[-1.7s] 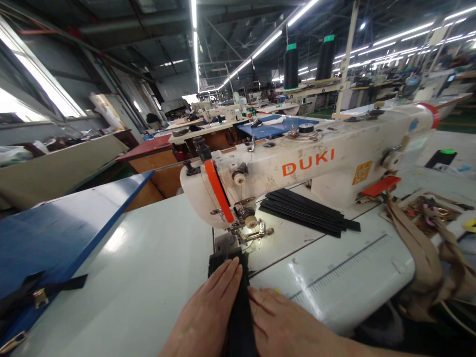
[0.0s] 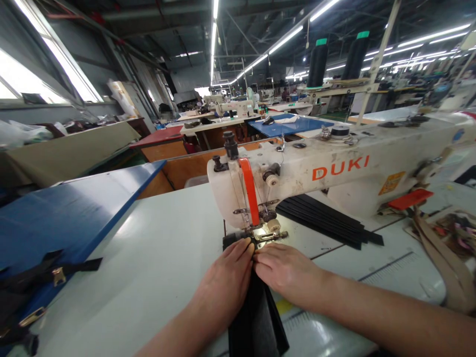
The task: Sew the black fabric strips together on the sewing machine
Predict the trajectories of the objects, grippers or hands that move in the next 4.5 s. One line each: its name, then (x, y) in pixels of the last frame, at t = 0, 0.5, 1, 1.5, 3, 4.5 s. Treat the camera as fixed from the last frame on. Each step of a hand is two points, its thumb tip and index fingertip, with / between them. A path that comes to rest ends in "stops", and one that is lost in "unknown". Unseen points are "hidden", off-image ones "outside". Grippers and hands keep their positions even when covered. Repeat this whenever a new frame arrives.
black zipper panel with fabric strip: (253, 302) (251, 301) (250, 303) (252, 299) (249, 304) (252, 325)
left hand: (247, 261)/(257, 248) outside/(279, 340) unknown
right hand: (258, 272)/(258, 273) (276, 287)/(263, 282) (280, 294)/(267, 291) (279, 296)/(268, 293) (248, 328)/(256, 329) (267, 297)/(260, 295)

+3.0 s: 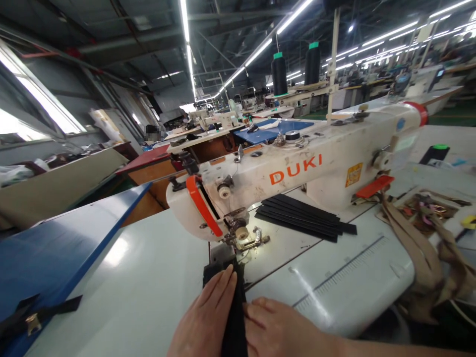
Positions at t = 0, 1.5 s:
black zipper panel with fabric strip: (234, 319) (237, 341)
right hand: (235, 345)/(243, 344) (250, 309)/(243, 308)

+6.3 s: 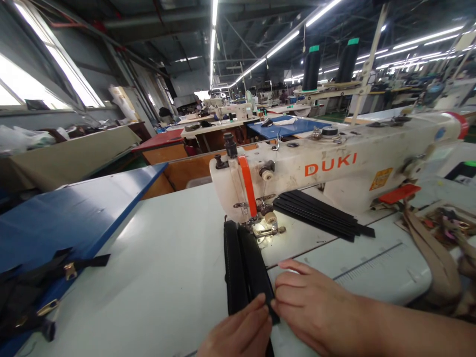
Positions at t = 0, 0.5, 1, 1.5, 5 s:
black zipper panel with fabric strip: (247, 276) (242, 246) (243, 237) (219, 272) hidden
left hand: (259, 327)/(273, 317) (254, 277)/(263, 266) (251, 250)/(255, 241) outside/(244, 334) outside/(99, 311)
right hand: (284, 321)/(278, 319) (266, 265)/(268, 266) (262, 251)/(263, 253) (264, 263)/(258, 270) (254, 300)/(240, 311)

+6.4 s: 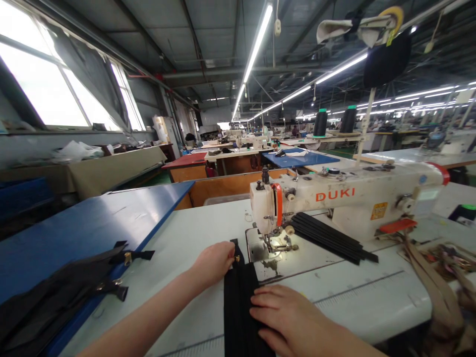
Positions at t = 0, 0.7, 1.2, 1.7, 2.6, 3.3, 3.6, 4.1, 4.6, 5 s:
black zipper panel with metal slider: (241, 309) (248, 307) (259, 294) (258, 294) (251, 325) (248, 304) (251, 302) (249, 302) (256, 303) (257, 298)
black fabric strip: hidden hidden hidden hidden (271, 332) (259, 304) (258, 301) (255, 301) (261, 303) (262, 298)
left hand: (237, 259)/(232, 259) (243, 280)/(250, 263) (260, 276)/(260, 254) (258, 273)/(259, 257) (254, 344)/(273, 312) (250, 268)/(259, 265) (247, 273)/(262, 262) (248, 276)/(261, 261) (251, 284)/(266, 268) (251, 283)/(267, 267)
right hand: (260, 338)/(246, 319) (260, 330)/(254, 313) (337, 234)/(331, 231) unknown

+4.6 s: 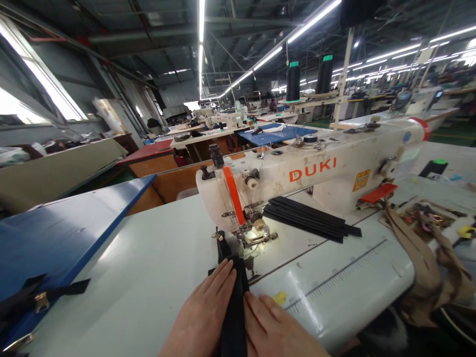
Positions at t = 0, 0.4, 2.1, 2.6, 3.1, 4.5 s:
black zipper panel with metal slider: (229, 319) (230, 313) (233, 303) (233, 305) (232, 311) (230, 342)
black fabric strip: (235, 317) (236, 311) (239, 301) (239, 303) (239, 309) (243, 339)
left hand: (221, 298)/(239, 273) (219, 299)/(239, 273) (217, 296)/(242, 264) stops

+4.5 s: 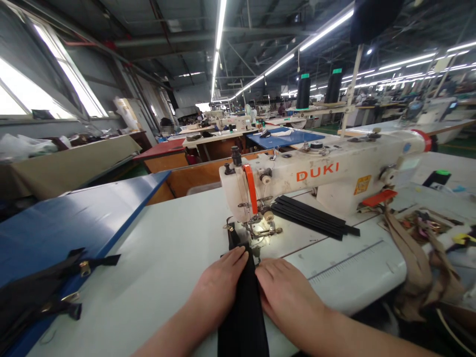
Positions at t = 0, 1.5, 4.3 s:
black zipper panel with metal slider: (238, 312) (250, 294) (252, 286)
black fabric strip: (249, 311) (260, 293) (263, 283)
left hand: (227, 275)/(248, 254) (249, 250)/(256, 242) (269, 343)/(280, 330)
right hand: (260, 286)/(257, 281) (258, 263)/(256, 263) (278, 274)/(268, 276)

